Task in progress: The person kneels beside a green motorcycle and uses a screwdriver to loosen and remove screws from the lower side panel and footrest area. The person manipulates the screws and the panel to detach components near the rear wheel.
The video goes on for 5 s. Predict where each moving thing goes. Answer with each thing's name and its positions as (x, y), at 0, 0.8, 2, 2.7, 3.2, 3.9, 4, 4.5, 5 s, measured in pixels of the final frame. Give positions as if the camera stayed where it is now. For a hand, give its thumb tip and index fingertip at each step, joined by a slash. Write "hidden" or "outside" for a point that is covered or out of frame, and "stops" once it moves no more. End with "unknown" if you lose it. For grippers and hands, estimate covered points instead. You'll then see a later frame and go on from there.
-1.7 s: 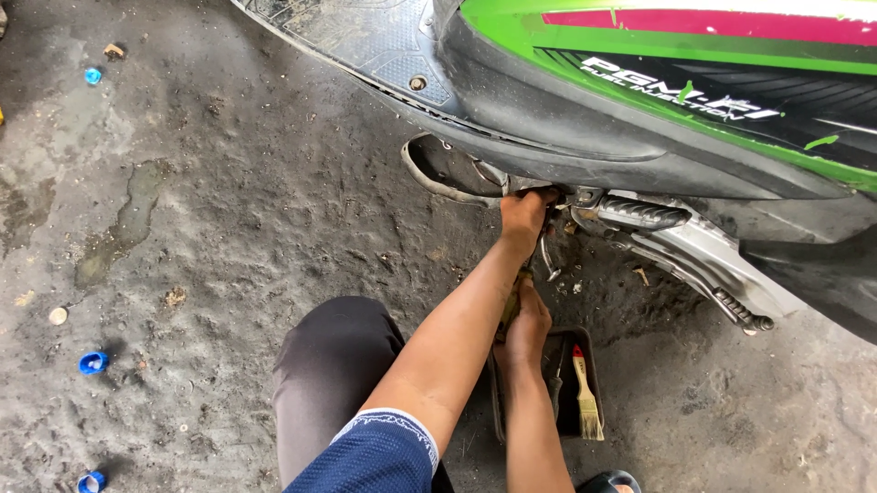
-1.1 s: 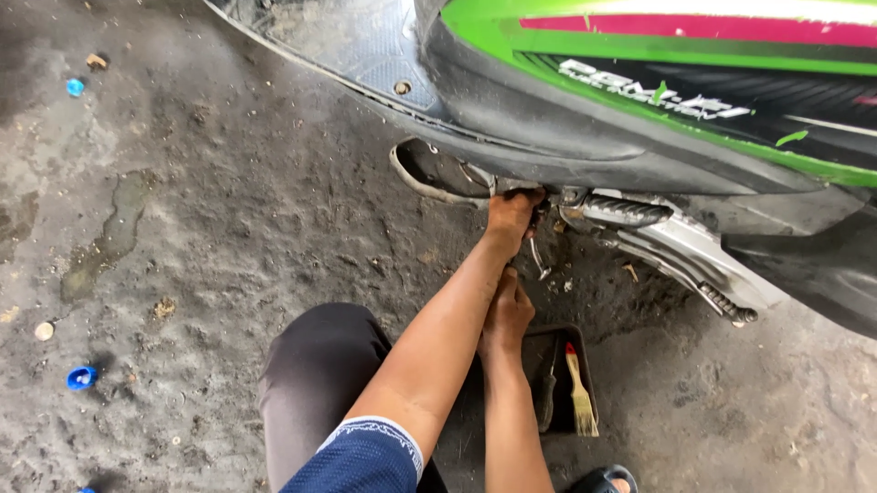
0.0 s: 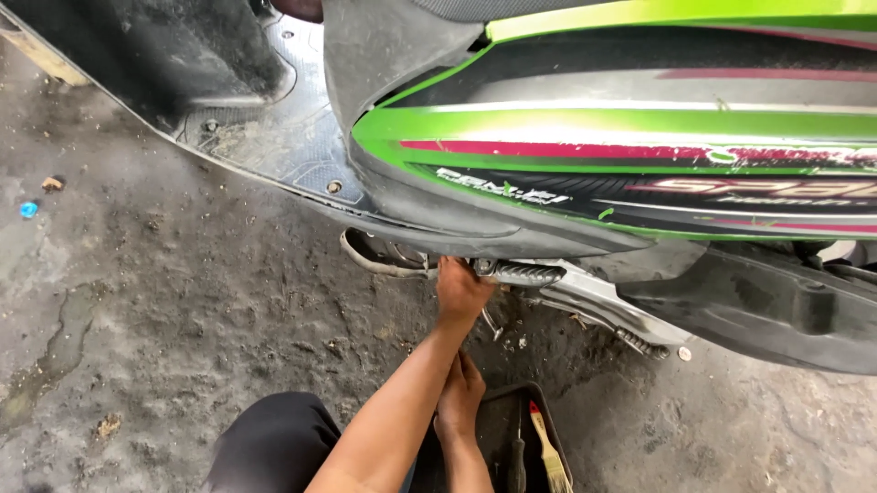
yellow-handled screwdriver: hidden hidden (494, 437) (494, 432) (515, 445) (526, 416) (519, 422) (502, 423) (504, 420)
black ribbed folding footpeg: (526, 274) (526, 274) (513, 265) (542, 295) (474, 303) stops
left hand: (495, 280)/(475, 284) (487, 283)/(454, 255) (493, 260)/(459, 237) (529, 278)/(539, 285) (458, 393)/(469, 390) (508, 440)/(500, 450) (508, 443)/(501, 450) (482, 347)/(489, 352) (486, 340)/(490, 348)
right hand: (452, 351)/(440, 372) (451, 354)/(450, 379) (496, 469)/(494, 467) (503, 465)/(499, 465) (503, 473)/(511, 466) (500, 449)/(517, 432) (503, 450)/(520, 430) (500, 452)/(504, 428) (503, 451)/(507, 427)

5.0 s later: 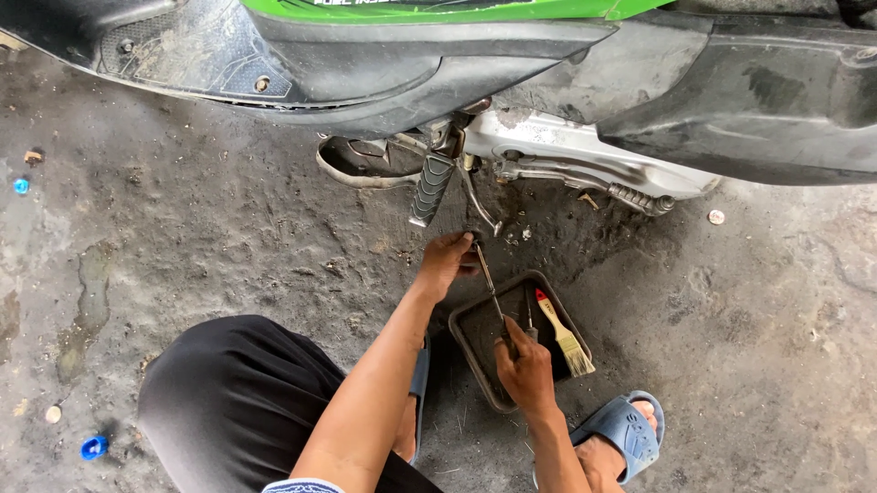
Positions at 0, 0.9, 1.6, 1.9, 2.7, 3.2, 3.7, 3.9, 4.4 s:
yellow-handled screwdriver: (499, 312) (484, 256) (475, 239) (465, 238) (454, 242) (456, 232) stops
left hand: (472, 235)/(478, 243) (471, 166)/(482, 170) (467, 157)/(482, 158) (456, 160)/(473, 158) (441, 165)/(465, 164) (436, 127)/(474, 140) (442, 152)/(473, 160) (448, 159)/(476, 164) (453, 183)/(473, 178)
right hand: (500, 342)/(503, 319) (478, 277)/(475, 253) (468, 259)/(468, 239) (457, 253)/(457, 231) (457, 257)/(434, 278) (452, 258)/(446, 250) (471, 257)/(442, 264) (429, 269)/(444, 268) (455, 262)/(438, 267)

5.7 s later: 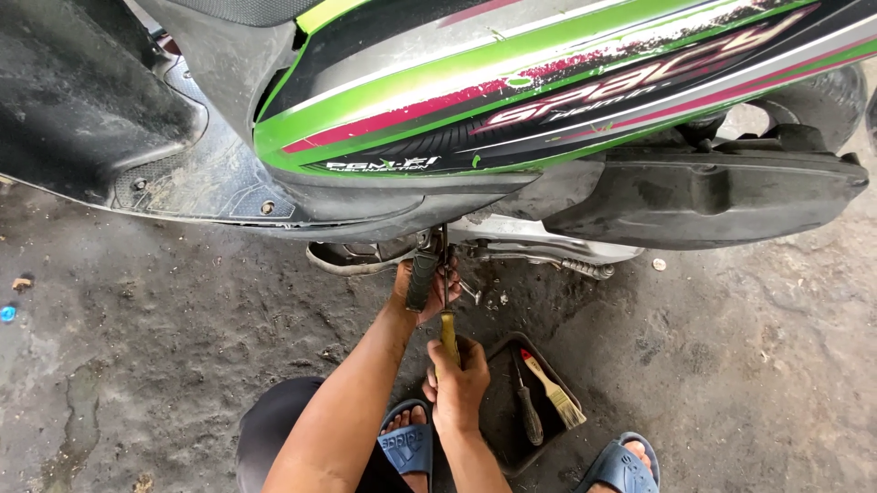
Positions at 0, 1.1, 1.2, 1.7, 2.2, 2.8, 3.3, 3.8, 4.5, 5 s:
left hand: (433, 259)/(450, 260) (428, 256)/(453, 256) (428, 252)/(453, 250) (428, 255)/(453, 251) (428, 254)/(454, 249) (421, 248)/(452, 239) (418, 244)/(448, 233) (417, 243)/(446, 230) (419, 244)/(448, 230) (429, 250)/(455, 253)
right hand: (431, 344)/(445, 347) (433, 343)/(434, 346) (453, 336)/(428, 344) (423, 344)/(441, 346) (439, 338)/(438, 331) (441, 334)/(432, 352) (458, 332)/(431, 348) (449, 331)/(429, 340) (453, 331)/(429, 345) (455, 328)/(432, 346)

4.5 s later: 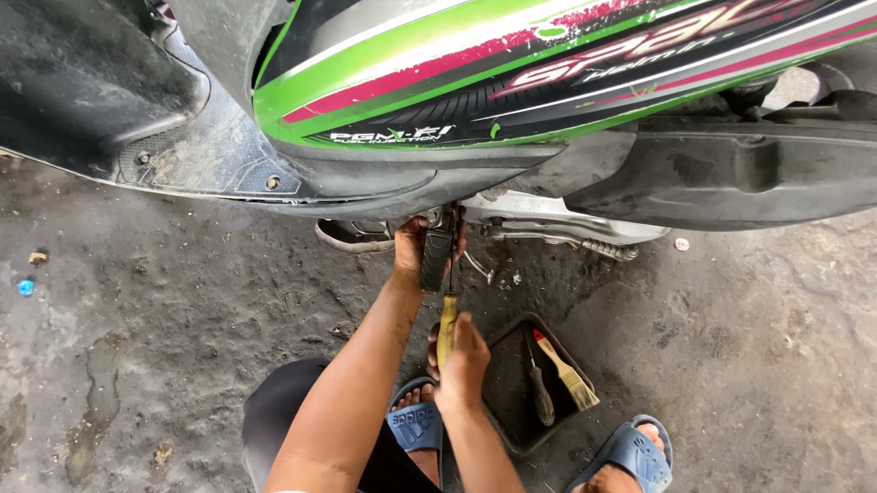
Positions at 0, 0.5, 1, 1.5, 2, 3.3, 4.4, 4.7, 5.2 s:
left hand: (429, 223)/(460, 208) (439, 229)/(467, 233) (441, 228)/(461, 229) (440, 230)/(463, 221) stops
right hand: (464, 314)/(439, 329) (466, 312)/(442, 330) (465, 312)/(434, 320) (440, 317)/(445, 324) (443, 323)/(447, 312) (453, 329)/(443, 341) (453, 322)/(443, 333) (430, 338)/(448, 339) (447, 327)/(434, 347)

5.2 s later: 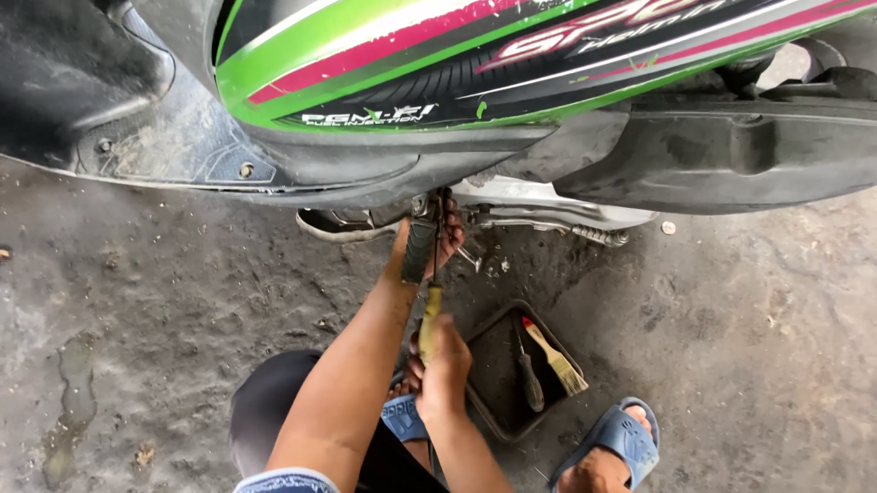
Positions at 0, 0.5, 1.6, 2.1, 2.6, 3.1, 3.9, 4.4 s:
yellow-handled screwdriver: (434, 288) (436, 289) (453, 295) (455, 289) (453, 289) (442, 286) stops
left hand: (432, 206)/(451, 207) (413, 204)/(452, 205) (424, 208)/(448, 198) (425, 205)/(445, 200) (428, 204)/(450, 200) (419, 217)/(448, 215) (409, 236)/(444, 229) (430, 219)/(443, 220)
right hand: (437, 318)/(423, 339) (450, 311)/(417, 340) (449, 316)/(447, 324) (456, 310)/(450, 305) (458, 308)/(450, 306) (452, 311)/(427, 312) (423, 332)/(438, 337) (467, 333)/(432, 342)

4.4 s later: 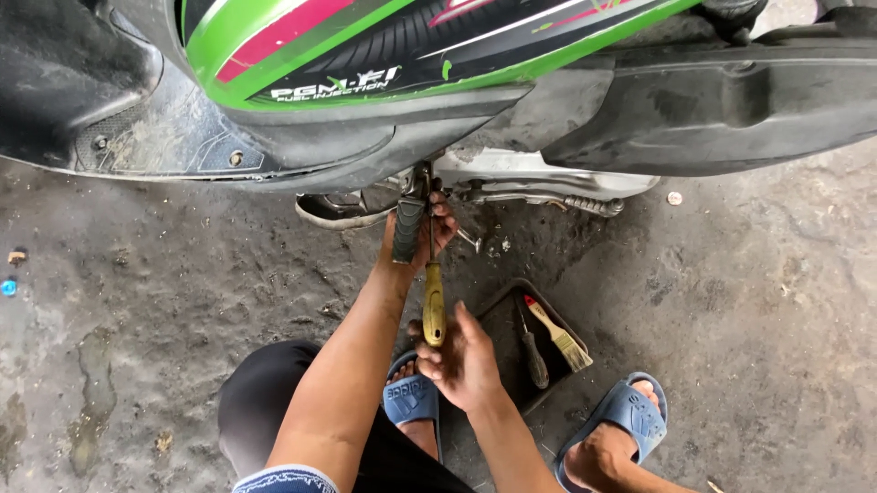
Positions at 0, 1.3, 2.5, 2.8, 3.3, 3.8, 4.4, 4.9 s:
yellow-handled screwdriver: (433, 266) (434, 267) (429, 265) (430, 265) (437, 266) (439, 266) (444, 262) (452, 264)
left hand: (420, 195)/(432, 195) (413, 189)/(435, 179) (418, 186)/(437, 177) (423, 186)/(435, 171) (409, 201)/(435, 168) (418, 198)/(443, 176) (424, 190)/(439, 179) (432, 180)/(450, 181)
right hand: (457, 305)/(424, 317) (448, 295)/(428, 305) (427, 299)/(421, 302) (442, 312)/(408, 330) (440, 331)/(443, 325) (442, 320)/(448, 323) (476, 314)/(435, 313) (456, 315)/(455, 299)

